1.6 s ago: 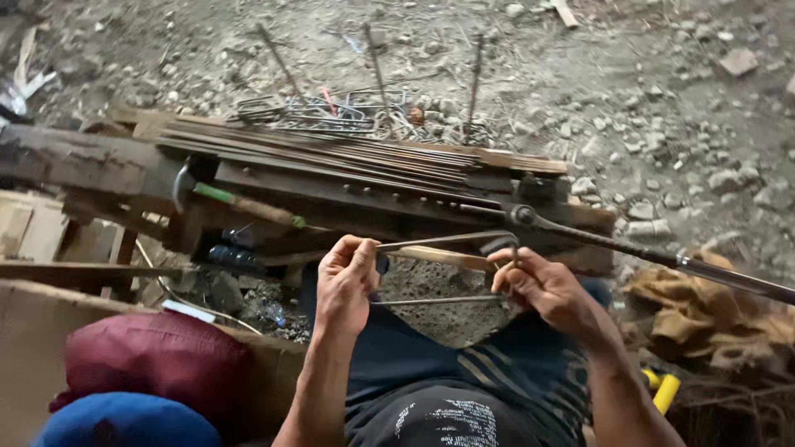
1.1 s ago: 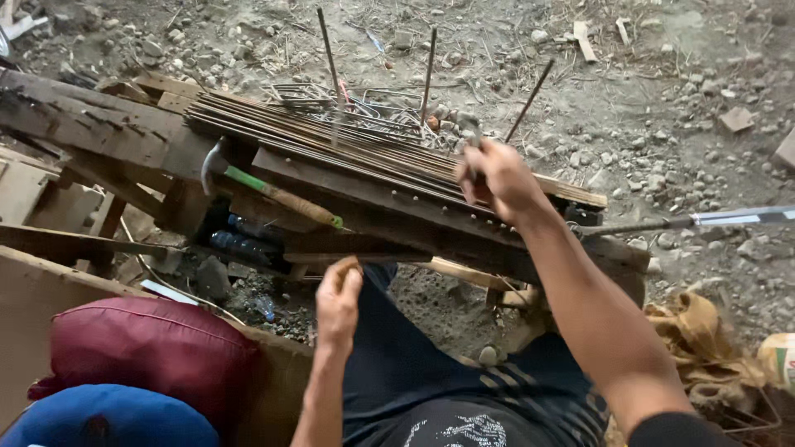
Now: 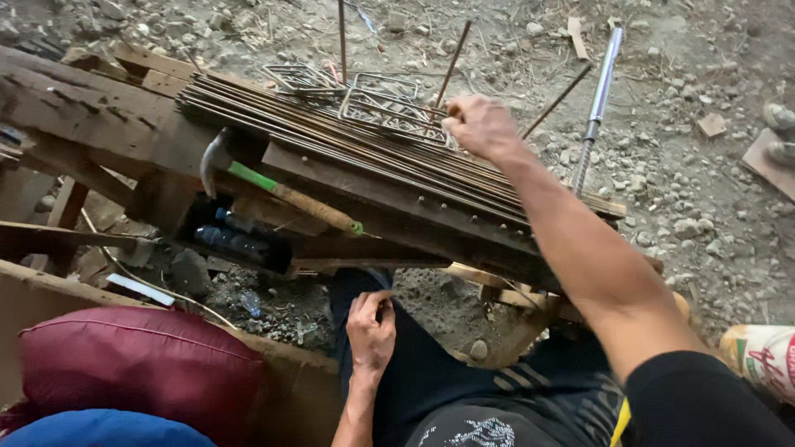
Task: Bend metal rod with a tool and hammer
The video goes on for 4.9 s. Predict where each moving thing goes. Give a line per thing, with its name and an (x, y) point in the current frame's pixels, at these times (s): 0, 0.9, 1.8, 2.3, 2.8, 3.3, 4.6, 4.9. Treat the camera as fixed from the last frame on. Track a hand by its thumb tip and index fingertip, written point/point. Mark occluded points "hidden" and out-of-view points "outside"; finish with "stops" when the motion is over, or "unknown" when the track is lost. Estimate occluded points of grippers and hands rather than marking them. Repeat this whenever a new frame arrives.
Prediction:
thin metal rod: hidden hidden hidden (404, 174) (459, 245) (494, 332) (569, 297) (580, 303)
green-handled claw hammer: (271, 186) (271, 186) (271, 186) (271, 186) (271, 186) (268, 187) outside (721, 343)
left hand: (386, 306)/(393, 297) (401, 307)/(406, 302) (349, 140)/(353, 134) (350, 140)/(350, 134) (350, 252)/(349, 253) (432, 371)/(441, 369) (485, 360)/(492, 354) (502, 360)/(503, 367)
right hand: (448, 123)/(452, 131) (475, 195)/(481, 192) (478, 195)/(480, 186) (484, 195)/(486, 182) (585, 237)/(583, 222) (316, 213)/(308, 199) outside (703, 372)/(702, 366)

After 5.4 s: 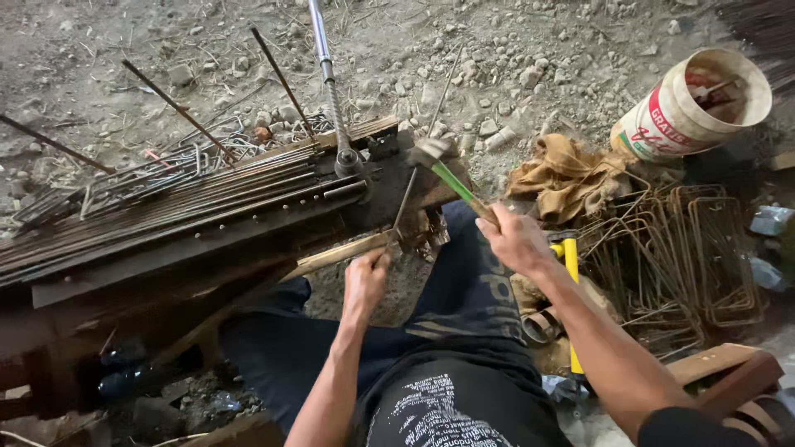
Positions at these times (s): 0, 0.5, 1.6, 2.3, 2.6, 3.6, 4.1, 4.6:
thin metal rod: (424, 147) (429, 137) (432, 145) (400, 227) (398, 232) (431, 159) (421, 182) (424, 178)
green-handled claw hammer: (460, 190) (464, 203) (495, 171) (496, 159) (500, 166) (514, 169) (474, 190) (495, 172)
left hand: (391, 260)/(395, 258) (398, 243)/(406, 246) (383, 266)/(385, 266) (351, 355)/(347, 344) (350, 365)/(349, 355) (386, 272)/(388, 273) (386, 270)/(398, 281) (393, 282)/(405, 289)
right hand: (478, 227)/(489, 225) (476, 235)/(487, 234) (502, 215)/(509, 227) (506, 202)/(502, 209) (498, 196)/(496, 154) (507, 209)/(510, 216) (490, 229)/(494, 227) (497, 222)/(501, 235)

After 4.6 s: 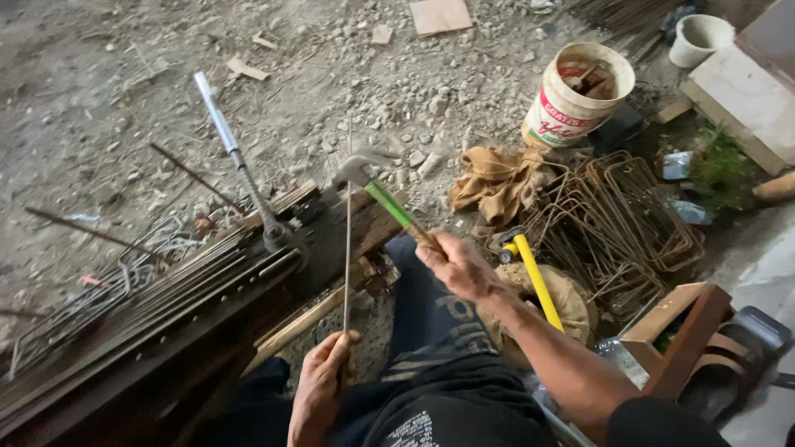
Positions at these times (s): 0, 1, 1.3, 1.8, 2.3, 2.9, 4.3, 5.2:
thin metal rod: (348, 230) (343, 230) (339, 199) (343, 246) (345, 284) (347, 295) (349, 200) (344, 207)
green-handled claw hammer: (397, 211) (459, 192) (421, 197) (441, 170) (412, 176) (413, 178) (414, 209) (406, 213)
left hand: (347, 337)/(361, 339) (362, 331)/(365, 334) (354, 318)/(355, 326) (350, 381)/(348, 385) (347, 437)/(341, 445) outside (355, 324)/(346, 325) (363, 318)/(357, 331)
right hand: (419, 252)/(429, 261) (465, 235)/(465, 250) (427, 240)/(427, 233) (433, 216)/(440, 227) (418, 217)/(427, 222) (420, 216)/(422, 219) (420, 250)/(433, 254) (425, 252)/(437, 257)

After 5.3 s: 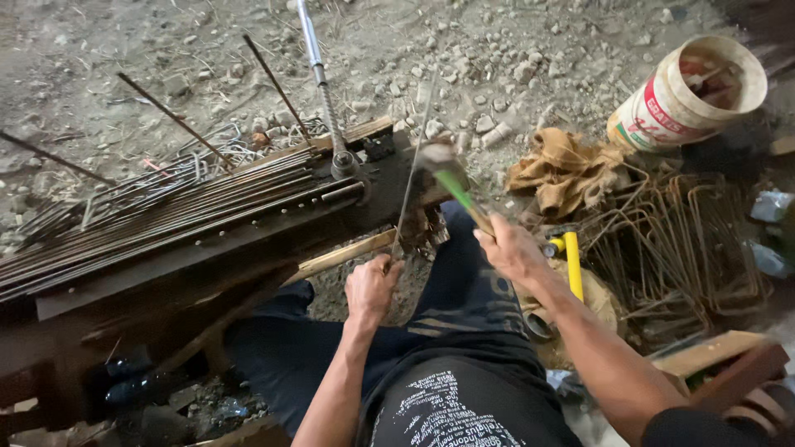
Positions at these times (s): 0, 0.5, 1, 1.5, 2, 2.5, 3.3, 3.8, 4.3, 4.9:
thin metal rod: (416, 155) (398, 224) (384, 246) (371, 251) (368, 283) (321, 252) (290, 200) (267, 215) (242, 225) (244, 224)
green-handled claw hammer: (460, 195) (420, 218) (99, 342) (53, 340) (69, 329) stops
left hand: (403, 265)/(393, 278) (390, 297)/(387, 301) (382, 345)/(383, 345) (355, 356)/(355, 356) (299, 410)/(291, 418) (167, 342)/(163, 331) (207, 243)/(183, 229) (210, 240)/(190, 231) (212, 238)/(190, 235) (220, 238)/(196, 233)
right hand: (486, 224)/(495, 228) (451, 242)/(454, 240) (143, 343)/(117, 332) (120, 325)/(93, 325) (448, 153)/(454, 149) (470, 180)/(478, 172) (434, 153)/(434, 147) (393, 165)/(399, 178) (384, 171)/(386, 169) (376, 176)/(377, 173)

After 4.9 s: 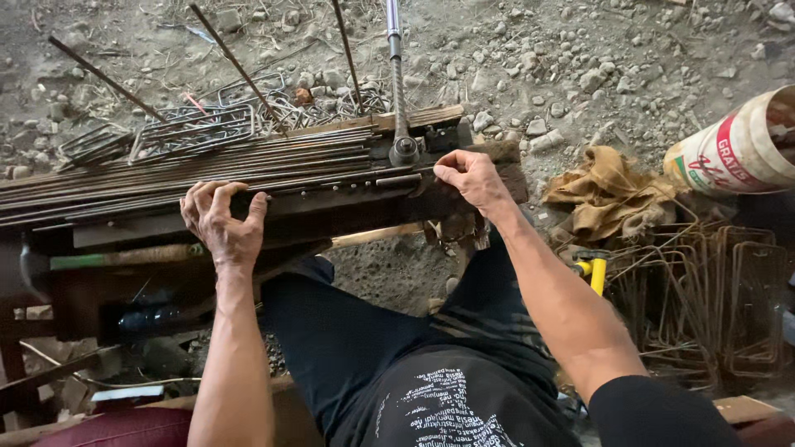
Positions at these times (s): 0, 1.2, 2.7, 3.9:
thin metal rod: (292, 190) (286, 190) (253, 197) (257, 192)
long metal bending lever: (395, 48) (395, 48) (398, 49) (561, 104)
right hand: (434, 168)/(435, 164) (431, 167)/(432, 164) (407, 93)/(397, 95) (584, 105)/(593, 112)

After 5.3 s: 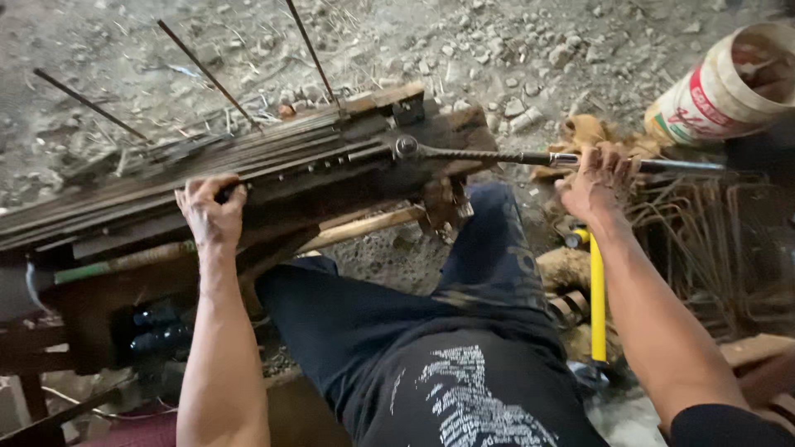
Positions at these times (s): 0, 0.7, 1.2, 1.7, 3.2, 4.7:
thin metal rod: (236, 194) (279, 167) (264, 162) outside (399, 163) (436, 124)
long metal bending lever: (556, 159) (337, 31) stops
left hand: (245, 188)/(236, 175) (242, 187)/(237, 179) (243, 177)/(244, 172) (347, 105)/(348, 103) (224, 170)/(219, 140) (279, 191)/(276, 179)
right hand: (558, 179)/(584, 154) (383, 158)/(399, 156) (411, 108)/(424, 122) (374, 180)/(360, 173) (515, 179)/(515, 185) (439, 131)/(441, 133)

